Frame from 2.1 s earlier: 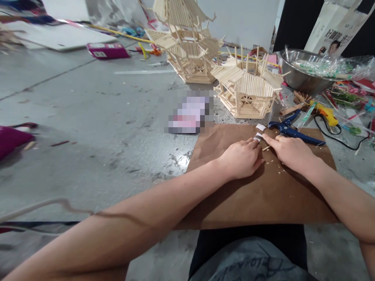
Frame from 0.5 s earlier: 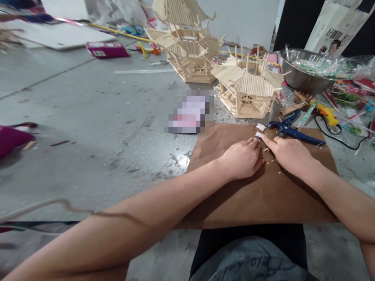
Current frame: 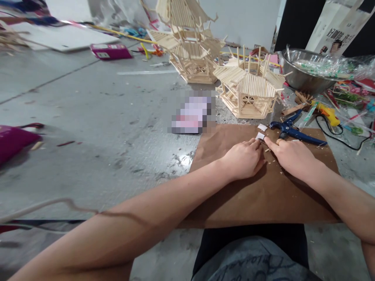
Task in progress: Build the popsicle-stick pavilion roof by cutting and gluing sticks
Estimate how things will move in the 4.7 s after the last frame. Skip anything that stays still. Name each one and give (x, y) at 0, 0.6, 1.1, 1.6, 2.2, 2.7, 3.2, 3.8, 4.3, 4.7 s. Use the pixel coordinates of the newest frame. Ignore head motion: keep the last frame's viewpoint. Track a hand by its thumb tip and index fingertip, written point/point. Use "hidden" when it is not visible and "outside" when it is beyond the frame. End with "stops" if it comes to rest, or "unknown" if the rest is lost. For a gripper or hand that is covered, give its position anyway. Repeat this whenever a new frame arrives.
white rectangular paper piece: (260, 137) (259, 136) (261, 140) (264, 142) (266, 137) (258, 108) (252, 100) stops
left hand: (265, 162)/(261, 152) (256, 144)/(260, 144) (258, 138)/(263, 135) (263, 145)/(266, 146) (260, 140)/(268, 128) (253, 107)/(252, 111) (246, 101)/(247, 104) stops
right hand: (280, 149)/(266, 138) (288, 148)/(276, 137) (272, 146)/(268, 134) (272, 145)/(270, 147) (269, 138)/(269, 141) (262, 110)/(264, 118) (260, 109)/(257, 104) (259, 111)/(252, 103) (258, 113)/(254, 101) (256, 114)/(254, 101)

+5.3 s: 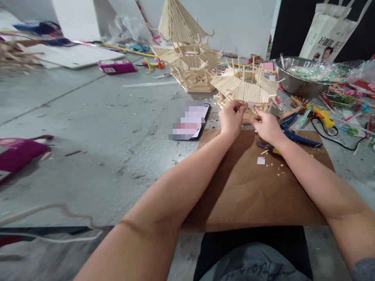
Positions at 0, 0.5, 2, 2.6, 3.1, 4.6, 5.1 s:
left hand: (244, 105)/(243, 110) (244, 105)/(242, 107) (240, 116)/(239, 114) (242, 120)/(242, 111) (242, 119)/(242, 115) (243, 125)/(248, 107) (244, 127)/(247, 108)
right hand: (252, 120)/(251, 107) (252, 121)/(252, 108) (257, 126)/(253, 101) stops

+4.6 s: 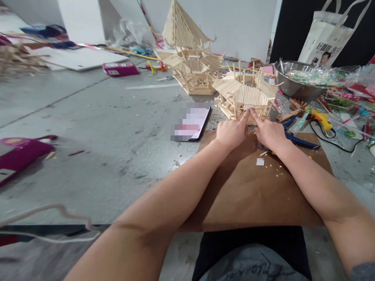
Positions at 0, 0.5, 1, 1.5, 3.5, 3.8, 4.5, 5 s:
blue paper strip: hidden hidden hidden hidden hidden (332, 95) (263, 125) (259, 120)
left hand: (243, 127)/(248, 110) (244, 129)/(247, 111) (244, 127)/(247, 111) (244, 127)/(247, 110) (248, 131)/(246, 137) (251, 129)/(252, 132) (254, 126)/(254, 130) (254, 123)/(254, 126)

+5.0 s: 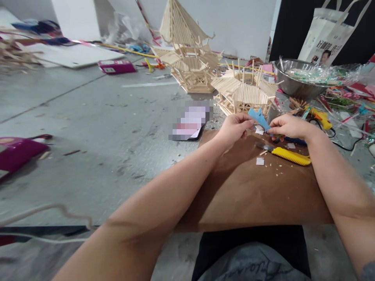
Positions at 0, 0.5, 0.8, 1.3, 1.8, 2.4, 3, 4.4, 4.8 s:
blue paper strip: (259, 119) (256, 126) (251, 115) (251, 108) (252, 107) (254, 107) (294, 102) (317, 146) (317, 146)
left hand: (254, 121)/(253, 124) (248, 120)/(248, 123) (245, 114)/(243, 119) (243, 109)/(241, 113) (240, 108)/(242, 109) (242, 107)/(241, 108) (250, 123)/(249, 127) (255, 133)/(254, 136) (247, 132)/(250, 131)
right hand: (266, 134)/(269, 137) (264, 137)/(262, 140) (263, 119)/(263, 124) (262, 110)/(267, 118) (264, 109)/(269, 116) (265, 108)/(271, 114) (306, 104)/(308, 112) (327, 88)/(316, 99) (264, 125)/(263, 129)

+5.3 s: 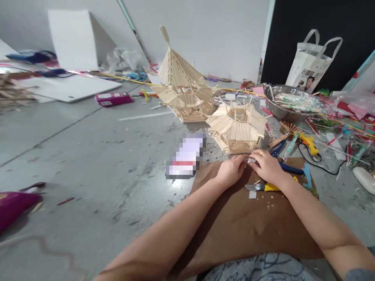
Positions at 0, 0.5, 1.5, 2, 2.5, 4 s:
left hand: (244, 163)/(248, 158) (241, 162)/(247, 156) (247, 161)/(250, 158) (244, 159)/(246, 157) (230, 151)/(232, 146) (234, 154)/(235, 145)

